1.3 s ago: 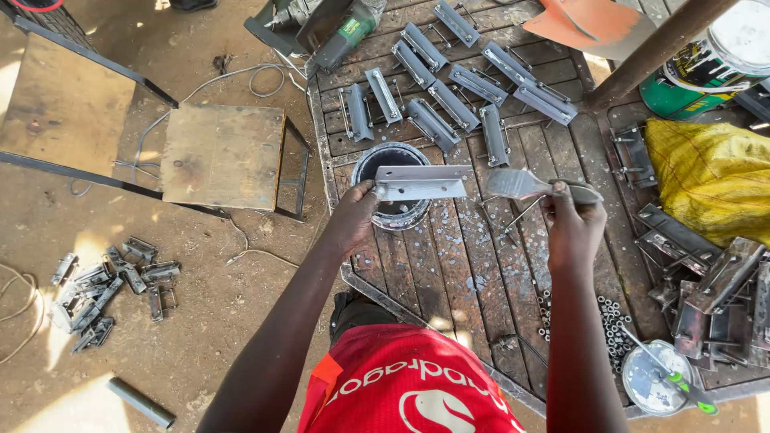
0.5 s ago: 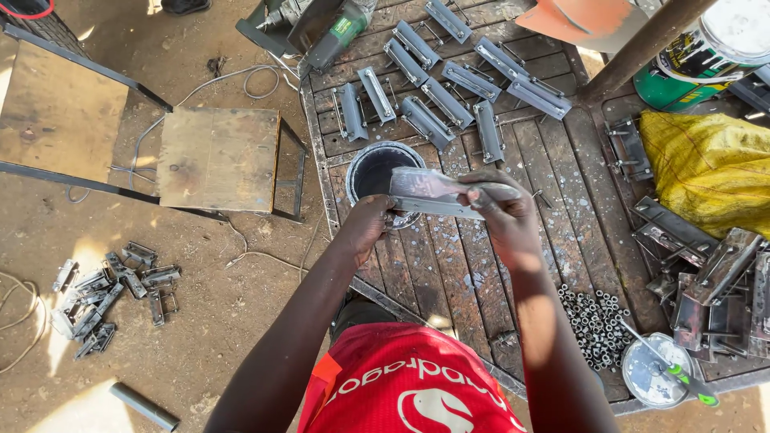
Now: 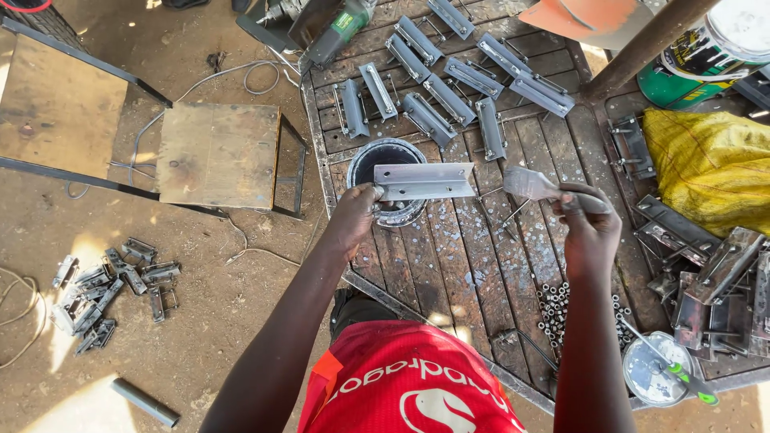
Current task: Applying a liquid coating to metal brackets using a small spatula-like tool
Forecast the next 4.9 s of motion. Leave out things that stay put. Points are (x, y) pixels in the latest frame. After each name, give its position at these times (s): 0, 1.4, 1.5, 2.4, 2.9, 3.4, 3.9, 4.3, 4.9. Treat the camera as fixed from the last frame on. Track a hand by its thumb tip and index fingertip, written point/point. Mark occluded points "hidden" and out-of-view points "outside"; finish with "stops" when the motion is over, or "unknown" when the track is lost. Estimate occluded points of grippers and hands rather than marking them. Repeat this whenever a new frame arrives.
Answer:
paint-covered flat brush: (553, 192) (502, 207) (473, 211) (417, 166) (411, 159) stops
gray angle bracket with holes: (425, 182) (436, 221) (439, 222) (346, 191) (351, 184) (380, 188) (393, 189) (392, 229) (407, 237)
left hand: (379, 191)/(390, 192) (388, 221)/(400, 209) (385, 215)/(399, 203) (325, 228)/(329, 233) (335, 225)/(342, 228) (358, 206)/(366, 207) (376, 204)/(389, 211) (382, 208)/(384, 218) (385, 225)/(386, 225)
right hand: (566, 195)/(564, 189) (536, 196)/(532, 200) (503, 197)/(497, 198) (424, 204)/(415, 179) (415, 210)/(414, 191) (366, 220)/(370, 214) (377, 215)/(387, 213) (402, 213)/(406, 212) (424, 204)/(423, 199)

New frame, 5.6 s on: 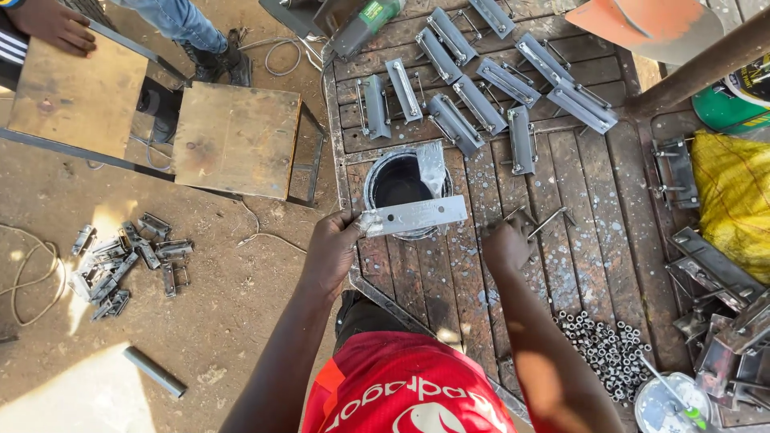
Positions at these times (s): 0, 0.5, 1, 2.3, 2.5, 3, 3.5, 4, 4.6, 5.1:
paint-covered flat brush: (433, 173) (433, 173) (433, 173) (477, 212) (540, 211) (486, 214) (501, 206) (455, 175) (424, 187) (424, 187)
gray angle bracket with holes: (415, 215) (419, 220) (397, 216) (398, 222) (395, 221) (410, 219) (400, 217) (383, 213) (368, 216) (388, 217)
square metal U-bolt: (511, 220) (537, 228) hidden (526, 280) (526, 280) (526, 280) (526, 280) (526, 280) (526, 280) (511, 265)
left hand: (372, 218)/(379, 215) (372, 212)/(380, 212) (348, 218)/(352, 217) (356, 220)/(362, 217) (349, 221)/(355, 219) (364, 218)/(370, 217) (359, 215)/(364, 210) (337, 217)/(342, 214) (324, 225)/(327, 220) (338, 219)/(345, 219)
right hand: (484, 235)/(492, 231) (524, 256)/(525, 248) (488, 235)/(501, 222) (507, 203)/(507, 195) (573, 202)/(575, 201) (516, 212)/(518, 200) (533, 201)/(538, 200) (460, 216)/(450, 194) (500, 236)/(512, 229) (515, 277)/(517, 271)

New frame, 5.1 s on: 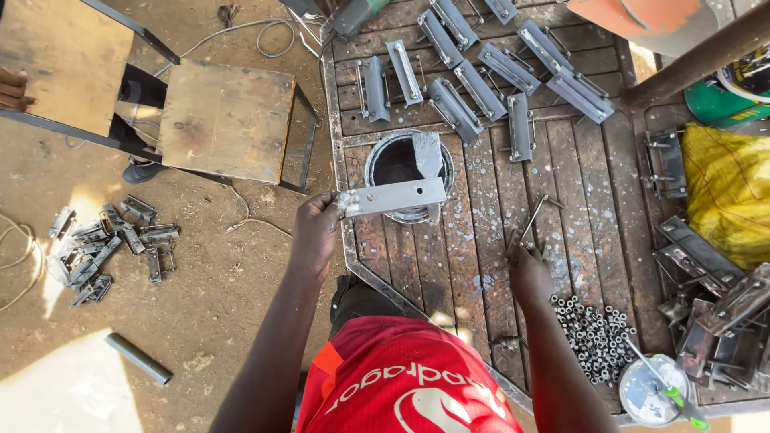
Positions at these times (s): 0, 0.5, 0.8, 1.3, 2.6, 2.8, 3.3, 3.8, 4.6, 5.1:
gray angle bracket with holes: (392, 197) (426, 210) (437, 214) (444, 219) (456, 225) (455, 234) (426, 263) (461, 200) (413, 216) (344, 226)
square metal U-bolt: (516, 245) (592, 263) (585, 370) hidden (436, 360) (444, 314) hidden (397, 260) (375, 292) (294, 232)
left hand: (342, 198)/(349, 199) (386, 198)/(393, 200) (397, 199)/(404, 202) (408, 206)/(415, 211) (425, 206)/(428, 210) (423, 212)/(426, 217) (423, 232)/(436, 213) (414, 239)/(423, 242) (415, 220)/(419, 242) (352, 203)/(321, 226)
right hand: (511, 264)/(512, 258) (555, 209)/(546, 204) (525, 215)/(519, 216) (505, 232)/(498, 229) (482, 230)/(473, 211) (500, 226)/(485, 211) (446, 240)/(444, 234) (464, 212)/(471, 214) (410, 247)/(418, 236) (457, 204)/(427, 203)

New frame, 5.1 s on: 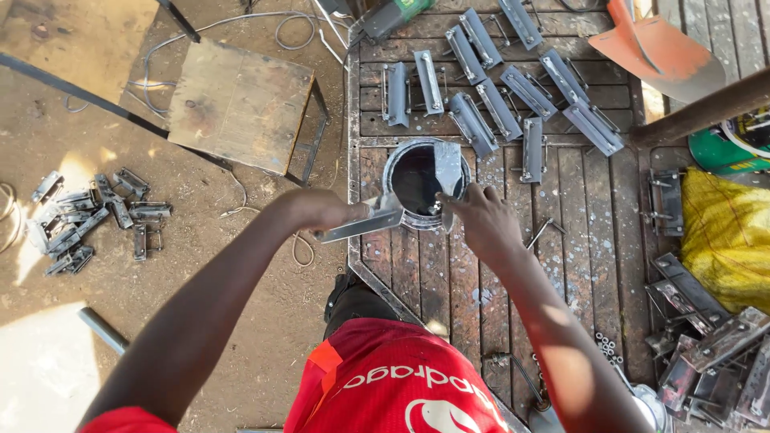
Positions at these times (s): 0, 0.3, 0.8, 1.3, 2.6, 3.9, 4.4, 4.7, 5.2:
paint-covered flat brush: (448, 180) (445, 179) (439, 177) (422, 174) (488, 192) (531, 205) (545, 214) (528, 220) (529, 224)
gray angle bracket with holes: (361, 224) (354, 222) (383, 152) (390, 161) (409, 187) (422, 183) (450, 156) (453, 150) (451, 147)
left hand: (375, 202)/(336, 221) (379, 204)/(347, 211) (411, 135)/(366, 142) (414, 148)/(360, 144) (441, 180)/(395, 158) (454, 172)/(406, 150) (450, 196)/(416, 142) (442, 185)/(419, 125) (442, 182)/(417, 118)
right hand: (474, 215)/(443, 210) (455, 217)/(438, 204) (438, 183)/(440, 170) (418, 185)/(422, 175) (496, 203)/(496, 193) (538, 218)/(537, 211) (578, 221)/(556, 226) (559, 222)/(538, 231) (556, 224)/(541, 234)

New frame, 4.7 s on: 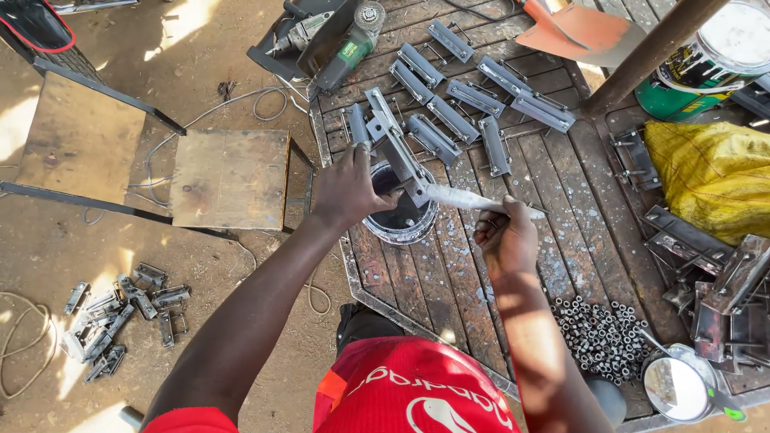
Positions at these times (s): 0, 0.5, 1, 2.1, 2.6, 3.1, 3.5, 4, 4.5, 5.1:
paint-covered flat brush: (481, 203) (481, 206) (481, 210) hidden (541, 179) (522, 231) (536, 239) (547, 252) (525, 271) (521, 274)
gray angle bracket with holes: (399, 161) (396, 159) (393, 161) (433, 227) (433, 222) (445, 226) (445, 224) (459, 222) (462, 228) (467, 232)
square metal U-bolt: hidden hidden hidden (414, 253) (408, 233) (423, 238) (423, 237) (439, 242) stops
square metal U-bolt: (518, 222) (518, 222) (518, 222) (518, 222) (518, 222) (524, 224) (522, 214) (522, 215) (500, 233) (493, 235)
left hand: (398, 194)/(364, 148) (397, 191)/(360, 142) (392, 194)/(354, 146) (388, 199)/(421, 258) (405, 192)/(424, 248) (422, 202)/(439, 254) (421, 204)/(439, 253) (438, 202)/(455, 254) (443, 209)/(458, 262) (447, 209)/(456, 263)
right hand: (511, 198)/(495, 211) (507, 200)/(497, 213) (503, 204)/(498, 215) (525, 242)/(528, 246) (547, 179)/(539, 176) (510, 224)/(523, 229) (526, 227)/(522, 224) (521, 234)/(510, 225) (499, 248)/(490, 243) (494, 253)/(485, 246)

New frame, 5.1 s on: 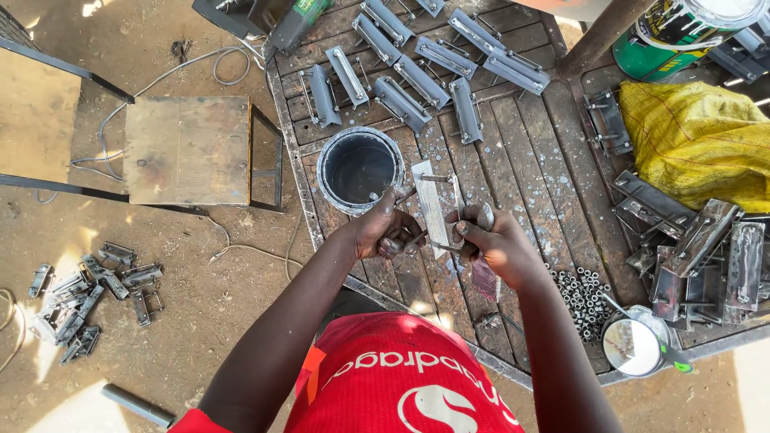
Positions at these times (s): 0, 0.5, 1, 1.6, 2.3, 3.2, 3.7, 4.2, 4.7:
paint-covered flat brush: (485, 250) (473, 219) (471, 220) (474, 223) (504, 207) (552, 142) (539, 222) (593, 242) (558, 257)
gray angle bracket with holes: (431, 208) (433, 212) (431, 214) (441, 221) (473, 210) (497, 118) stops
square metal U-bolt: (404, 223) (406, 224) (405, 227) (416, 228) (449, 212) (479, 115) stops
square metal U-bolt: (457, 210) (452, 210) (437, 213) (441, 221) (473, 207) (505, 112) (511, 115) stops
dark unpainted bracket with bolts: (654, 201) (654, 201) (654, 201) (654, 201) (654, 201) (654, 201) (654, 201) (656, 201) (584, 207)
left hand: (410, 183)/(421, 239) (414, 188)/(420, 237) (403, 186)/(420, 239) (420, 189)/(431, 245) (419, 198)/(443, 230) (431, 222)/(430, 239) (444, 233)/(441, 248) (453, 242)/(448, 258) (448, 226)/(449, 239)
right hand: (458, 229)/(450, 222) (462, 224)/(456, 208) (451, 229)/(447, 217) (442, 238)/(450, 209) (473, 223)/(486, 204) (502, 118)/(518, 112) (525, 225)/(539, 224) (623, 197)/(621, 204) (571, 219)/(576, 227)

